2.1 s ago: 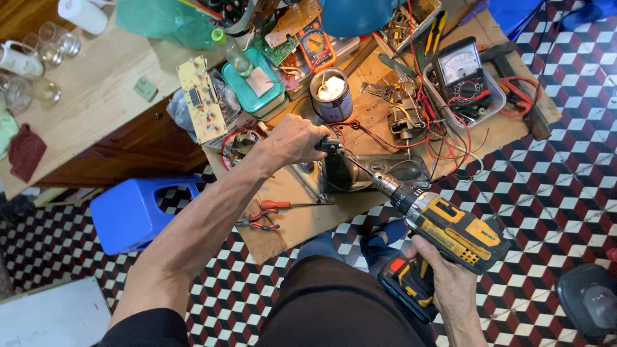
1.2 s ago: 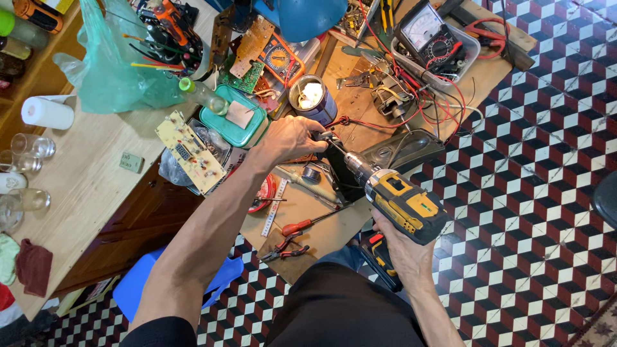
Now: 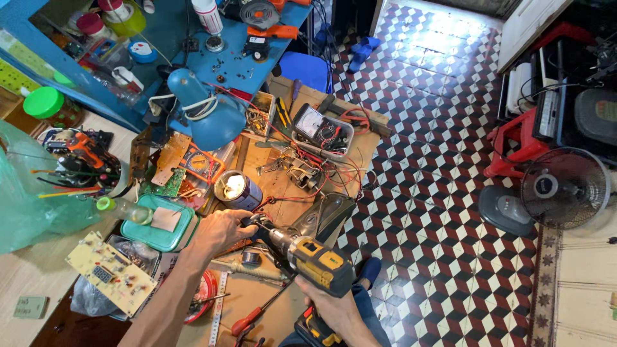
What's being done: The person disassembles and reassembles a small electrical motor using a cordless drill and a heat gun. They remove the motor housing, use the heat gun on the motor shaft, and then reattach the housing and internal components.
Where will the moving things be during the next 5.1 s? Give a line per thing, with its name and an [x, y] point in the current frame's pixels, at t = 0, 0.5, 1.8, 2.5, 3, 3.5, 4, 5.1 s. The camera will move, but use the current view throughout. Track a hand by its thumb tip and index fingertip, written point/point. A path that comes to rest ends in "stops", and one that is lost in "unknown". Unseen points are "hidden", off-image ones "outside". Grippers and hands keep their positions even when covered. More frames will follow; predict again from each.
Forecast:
yellow and black cordless drill: [316, 262] [319, 261] [322, 261] [413, 223] [413, 130] [389, 90] [321, 73] [274, 110]
dark plastic fan neck with wires: [320, 218] [319, 216] [318, 215] [303, 220] [303, 216] [297, 223] [297, 223] [278, 228]
left hand: [257, 228]/[252, 216] [255, 225]/[254, 211] [259, 223]/[257, 212] [265, 231]/[265, 220] [250, 223]/[252, 214] [286, 254]/[281, 259] [226, 262]/[222, 267] [230, 226]/[224, 247]
right hand: [300, 281]/[303, 279] [297, 271]/[294, 266] [300, 272]/[301, 268] [391, 235]/[388, 221] [397, 141]/[394, 134] [374, 107]/[378, 106] [319, 88]/[321, 90] [218, 216]/[209, 216]

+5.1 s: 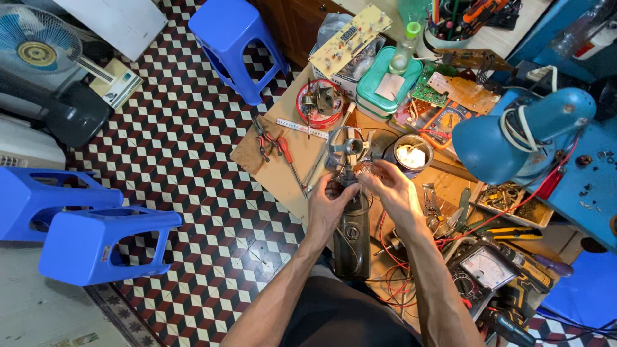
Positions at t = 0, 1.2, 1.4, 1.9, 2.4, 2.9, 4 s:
dark plastic fan neck with wires: [352, 229] [349, 228] [350, 230] [350, 235] [349, 236] [348, 239] [349, 250]
metal motor end housing with pivot rod: [351, 148] [352, 141] [354, 141] [350, 140] [353, 140] [352, 139] [396, 86]
left hand: [357, 187]/[341, 176] [357, 182]/[350, 182] [360, 179]/[340, 166] [366, 174]/[349, 168] [364, 177]/[348, 170] [366, 178]/[347, 169] [378, 198]/[362, 186]
right hand: [367, 178]/[373, 166] [348, 154]/[358, 141] [350, 157]/[361, 144] [346, 152]/[362, 142] [350, 152]/[360, 141] [349, 151]/[360, 135] [382, 75]/[410, 69]

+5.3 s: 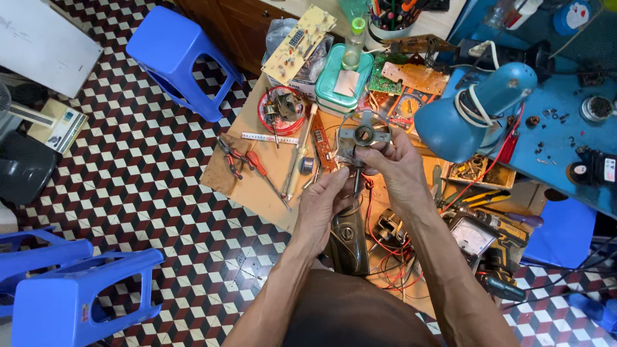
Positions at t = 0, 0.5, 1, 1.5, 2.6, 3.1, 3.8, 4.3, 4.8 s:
metal motor end housing with pivot rod: [362, 138] [358, 154] [333, 192] [326, 241] [308, 230] [304, 225] [304, 220] [303, 217] [302, 222]
left hand: [342, 174]/[354, 174] [341, 189]/[353, 192] [306, 208]/[305, 199] [311, 226]/[317, 223] [303, 223]/[304, 210] [294, 206]/[299, 210] [292, 200]/[301, 211] [297, 206]/[299, 199] [298, 219]/[300, 206]
right hand: [363, 152]/[372, 129] [355, 173]/[365, 156] [341, 208]/[341, 189] [353, 236]/[338, 229] [327, 260]/[332, 247] [326, 255]/[334, 241] [321, 250]/[331, 236] [325, 248]/[332, 237] [310, 249]/[322, 242]

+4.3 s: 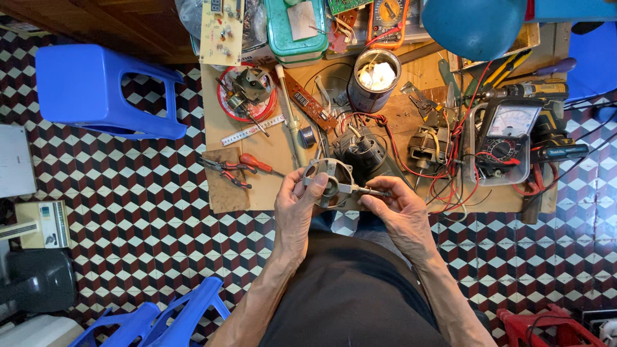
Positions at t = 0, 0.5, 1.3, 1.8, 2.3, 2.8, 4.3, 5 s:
metal motor end housing with pivot rod: [330, 184] [333, 192] [386, 220] [390, 192] [397, 191] [402, 214] [367, 219] [357, 213]
electric fan motor with shaft and wires: [427, 149] [427, 149] [427, 149] [427, 149] [427, 149] [427, 149] [415, 145] [417, 137]
left hand: [320, 180]/[314, 169] [330, 193]/[319, 174] [381, 225]/[369, 196] [389, 198]/[373, 183] [399, 196]/[376, 185] [398, 216]/[385, 211] [365, 221]/[351, 217] [352, 213]/[344, 210]
right hand: [368, 202]/[369, 186] [357, 214]/[364, 199] [413, 248]/[417, 239] [499, 227]/[498, 217] [488, 186]/[486, 177] [480, 189]/[475, 190] [417, 143]/[398, 137] [450, 141]/[402, 130]

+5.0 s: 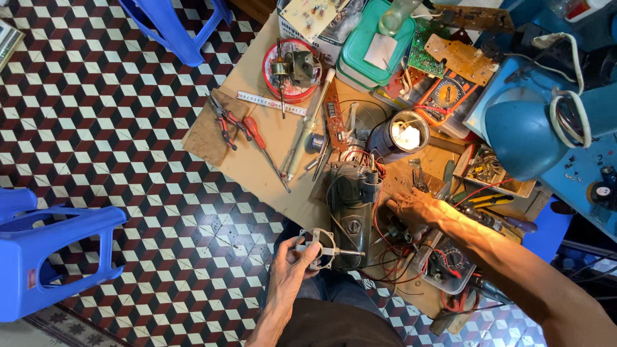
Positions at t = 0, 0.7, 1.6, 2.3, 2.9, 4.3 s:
metal motor end housing with pivot rod: [316, 249] [330, 244] [343, 252] [340, 245] [381, 228] [415, 225]
electric fan motor with shaft and wires: [397, 220] [423, 236] [426, 241] [445, 248] [482, 265] [493, 296]
left hand: [314, 247]/[305, 239] [329, 246]/[318, 235] [346, 255]/[328, 240] [346, 251]/[325, 233] [389, 237]/[367, 215] [419, 227]/[402, 203]
right hand: [421, 240]/[389, 206] [420, 245]/[424, 210] [417, 244]/[421, 202] [429, 254]/[445, 217] [443, 267]/[483, 254] [487, 301]/[481, 279]

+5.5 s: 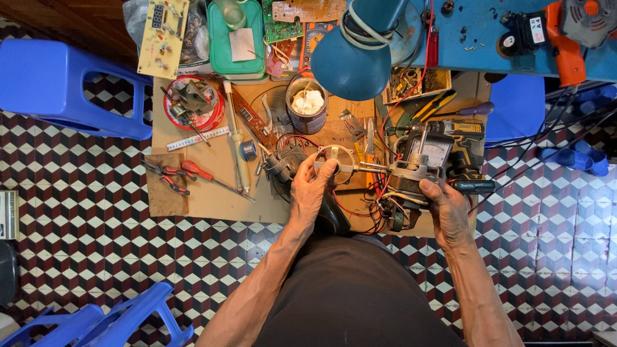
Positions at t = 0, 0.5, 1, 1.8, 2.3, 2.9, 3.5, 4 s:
metal motor end housing with pivot rod: [335, 164] [334, 164] [335, 164] [336, 166] [344, 161] [341, 161] [342, 159] [319, 161]
electric fan motor with shaft and wires: [410, 188] [410, 188] [410, 190] [417, 190] [434, 198] [445, 192] [440, 185] [379, 163]
left hand: [330, 165]/[315, 154] [329, 164]/[316, 154] [330, 164]/[317, 154] [331, 166]/[321, 157] [347, 157]/[329, 152] [346, 154]/[330, 155] [353, 153]/[323, 142] [274, 184]/[271, 179]
right hand: [426, 186]/[420, 177] [425, 188]/[417, 181] [426, 190]/[419, 184] [439, 192]/[433, 178] [462, 186]/[457, 176] [437, 182]/[403, 172] [472, 176]/[432, 167] [379, 171]/[393, 143]

